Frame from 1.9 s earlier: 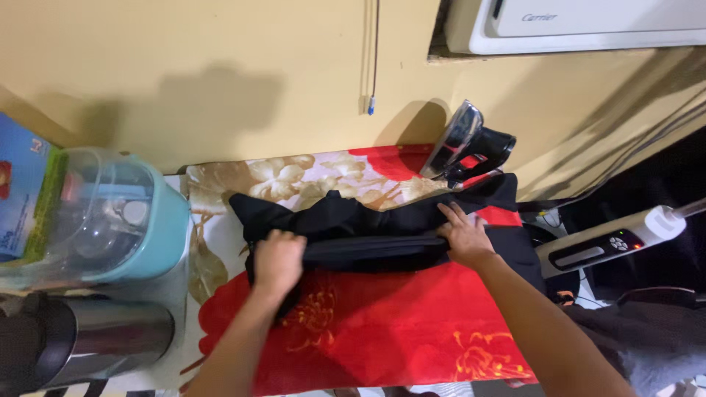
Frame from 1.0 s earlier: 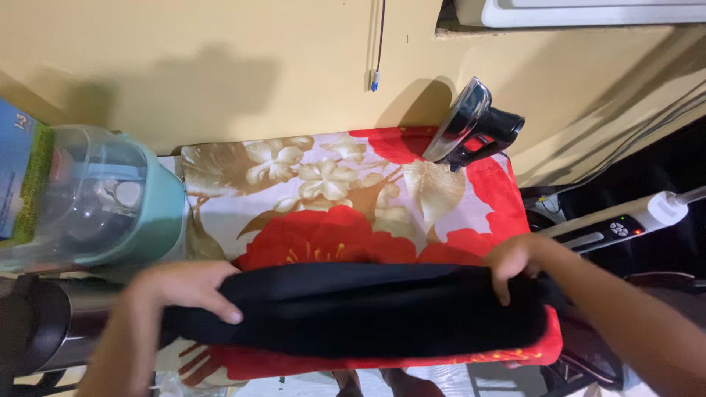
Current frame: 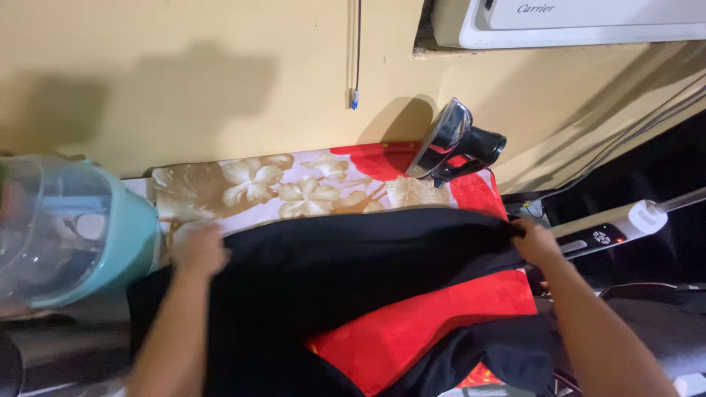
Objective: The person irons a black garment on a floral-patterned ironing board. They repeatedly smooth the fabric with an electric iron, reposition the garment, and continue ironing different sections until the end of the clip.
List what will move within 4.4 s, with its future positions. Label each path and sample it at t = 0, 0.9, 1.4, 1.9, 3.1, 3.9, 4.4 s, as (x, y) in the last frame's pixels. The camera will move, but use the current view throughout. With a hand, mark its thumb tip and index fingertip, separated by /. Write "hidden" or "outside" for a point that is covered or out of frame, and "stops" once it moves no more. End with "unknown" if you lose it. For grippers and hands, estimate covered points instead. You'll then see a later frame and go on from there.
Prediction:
black trousers: (314, 281) (311, 264) (324, 292) (323, 302) stops
black and chrome electric iron: (456, 147) (456, 147) (456, 147) (444, 141) (389, 278) (516, 248) (506, 250)
left hand: (224, 254)/(213, 243) (284, 237)/(278, 235) (283, 349)/(287, 331) (346, 263)/(338, 231) (313, 252)/(299, 225) (317, 254)/(304, 225) (318, 254)/(306, 226)
right hand: (511, 235)/(511, 219) (499, 229)/(513, 228) (514, 235)/(526, 220) (463, 168)/(464, 139) (381, 286)/(385, 277) (522, 222)/(533, 221) (503, 245)/(500, 233)

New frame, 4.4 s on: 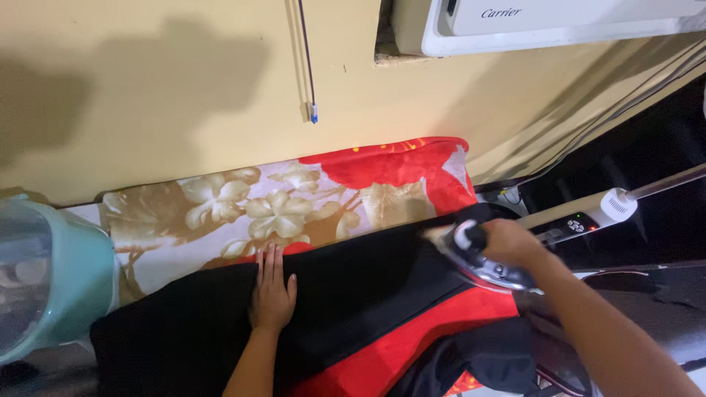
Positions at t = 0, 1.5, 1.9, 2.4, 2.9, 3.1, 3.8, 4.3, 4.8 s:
black trousers: (303, 322) (303, 322) (303, 322) (303, 322) (307, 308) (319, 313) (333, 286) (327, 285) (327, 285)
black and chrome electric iron: (485, 256) (490, 236) (440, 204) (422, 166) (421, 169) (421, 169) (421, 169) (384, 188) (416, 265)
left hand: (293, 274)/(278, 246) (286, 272)/(273, 245) (287, 272)/(274, 244) (286, 272)/(274, 244) (291, 269)/(277, 244) (267, 276)/(259, 254) (290, 245)/(278, 218) (271, 268)/(250, 244) (258, 268)/(240, 241)
right hand: (482, 252)/(479, 239) (487, 219)/(496, 226) (452, 204)/(455, 173) (428, 187)/(433, 168) (461, 241)/(469, 229) (527, 238)/(539, 231) (490, 219)/(502, 186) (394, 201)/(392, 167) (397, 266)/(412, 243)

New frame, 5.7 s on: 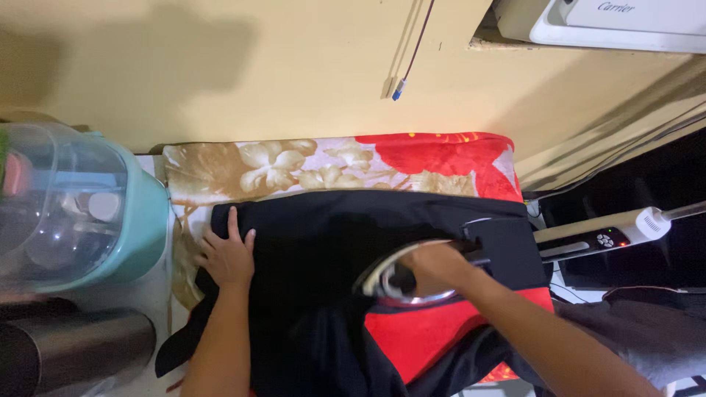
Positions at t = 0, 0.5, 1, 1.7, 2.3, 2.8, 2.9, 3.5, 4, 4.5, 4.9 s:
black and chrome electric iron: (414, 276) (379, 272) (310, 262) (293, 242) (457, 227) (452, 274) (434, 279) (324, 272) (297, 254) (433, 250) (499, 257)
left hand: (253, 232)/(232, 209) (235, 217)/(215, 200) (225, 214)/(226, 215) (217, 216)/(215, 222) (220, 225)/(208, 223) (349, 249)/(332, 217) (344, 250)/(335, 219) (212, 238)/(204, 222) (220, 238)/(213, 223) (304, 242)/(280, 219) (305, 243)/(284, 218)
right hand: (408, 293)/(404, 270) (369, 280)/(373, 260) (281, 260)/(291, 249) (264, 240)/(279, 224) (438, 207)/(469, 186) (452, 291)/(452, 266) (432, 299)/(429, 274) (290, 271)/(304, 260) (267, 248)/(282, 235) (416, 238)/(440, 222) (488, 254)/(504, 233)

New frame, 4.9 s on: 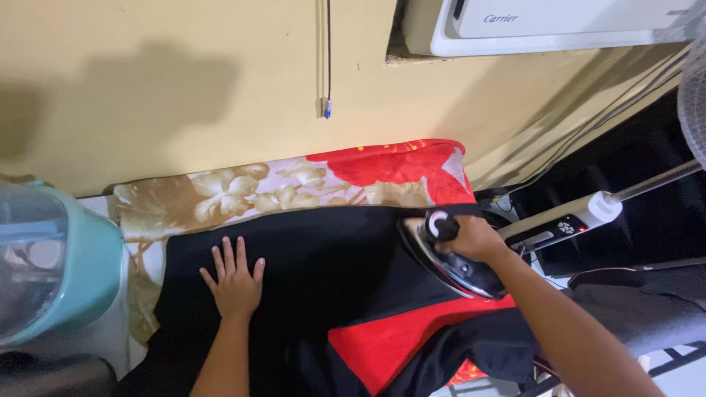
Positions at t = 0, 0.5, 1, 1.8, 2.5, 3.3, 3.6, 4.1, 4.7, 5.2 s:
black and chrome electric iron: (455, 254) (400, 279) (376, 263) (330, 260) (283, 259) (390, 254) (372, 255) (278, 264) (411, 245) (310, 250)
left hand: (262, 261)/(238, 238) (235, 270)/(201, 247) (247, 275)/(201, 251) (245, 273)/(200, 245) (227, 264)/(198, 243) (229, 266)/(196, 245) (231, 268)/(195, 245) (219, 267)/(197, 246) stops
right hand: (437, 252)/(453, 230) (382, 279)/(396, 261) (352, 260)/(373, 244) (318, 260)/(322, 250) (273, 257)/(279, 245) (388, 251)/(393, 238) (367, 256)/(370, 243) (269, 259)/(272, 250) (406, 229)/(414, 217) (302, 246)/(304, 234)

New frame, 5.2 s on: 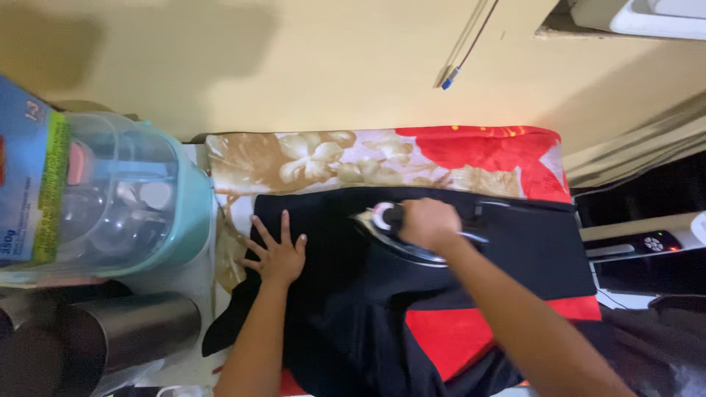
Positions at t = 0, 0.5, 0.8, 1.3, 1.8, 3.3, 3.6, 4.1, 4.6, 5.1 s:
black and chrome electric iron: (410, 234) (348, 215) (426, 213) (526, 268) (385, 278) (461, 244) (537, 255) (545, 253) (547, 255) (534, 268)
left hand: (305, 236)/(285, 212) (304, 238)/(282, 214) (306, 238)/(284, 214) (306, 238)/(283, 214) (257, 235)/(240, 222) (334, 228)/(305, 206) (337, 232)/(307, 208) (337, 233)/(307, 210) stops
right hand: (405, 229)/(404, 217) (338, 205)/(339, 199) (423, 197)/(428, 193) (523, 266)/(523, 248) (364, 296)/(374, 270) (435, 235)/(462, 221) (513, 236)/(543, 225) (524, 251)/(539, 231) (520, 260)/(524, 233) (496, 272)/(497, 252)

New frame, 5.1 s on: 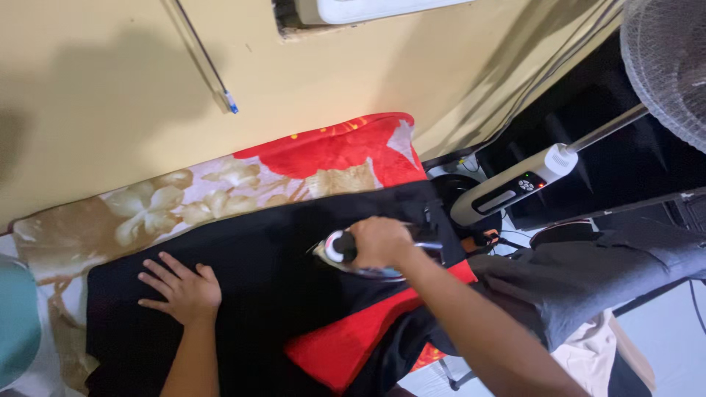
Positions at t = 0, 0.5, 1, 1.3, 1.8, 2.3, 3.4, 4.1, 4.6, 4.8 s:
black trousers: (270, 303) (270, 303) (270, 303) (270, 303) (270, 303) (270, 303) (177, 247) (230, 286) (251, 254) (247, 262)
black and chrome electric iron: (370, 254) (366, 245) (374, 253) (384, 225) (383, 146) (382, 135) stops
left hand: (201, 267)/(160, 255) (204, 267)/(163, 254) (229, 266)/(211, 235) (276, 242)/(258, 214) (275, 242)/(258, 212) (271, 239)/(255, 210) (54, 211)/(17, 197) (176, 265)/(174, 254) (224, 341)/(234, 306) (194, 360)/(204, 342)
right hand: (347, 265)/(352, 243) (347, 254)/(354, 229) (362, 261)/(362, 240) (374, 227)/(378, 207) (399, 158)/(399, 135) (391, 151)/(395, 137) (326, 175)/(329, 155) (421, 311)/(418, 297) (425, 255)/(429, 225) (443, 264)/(436, 230)

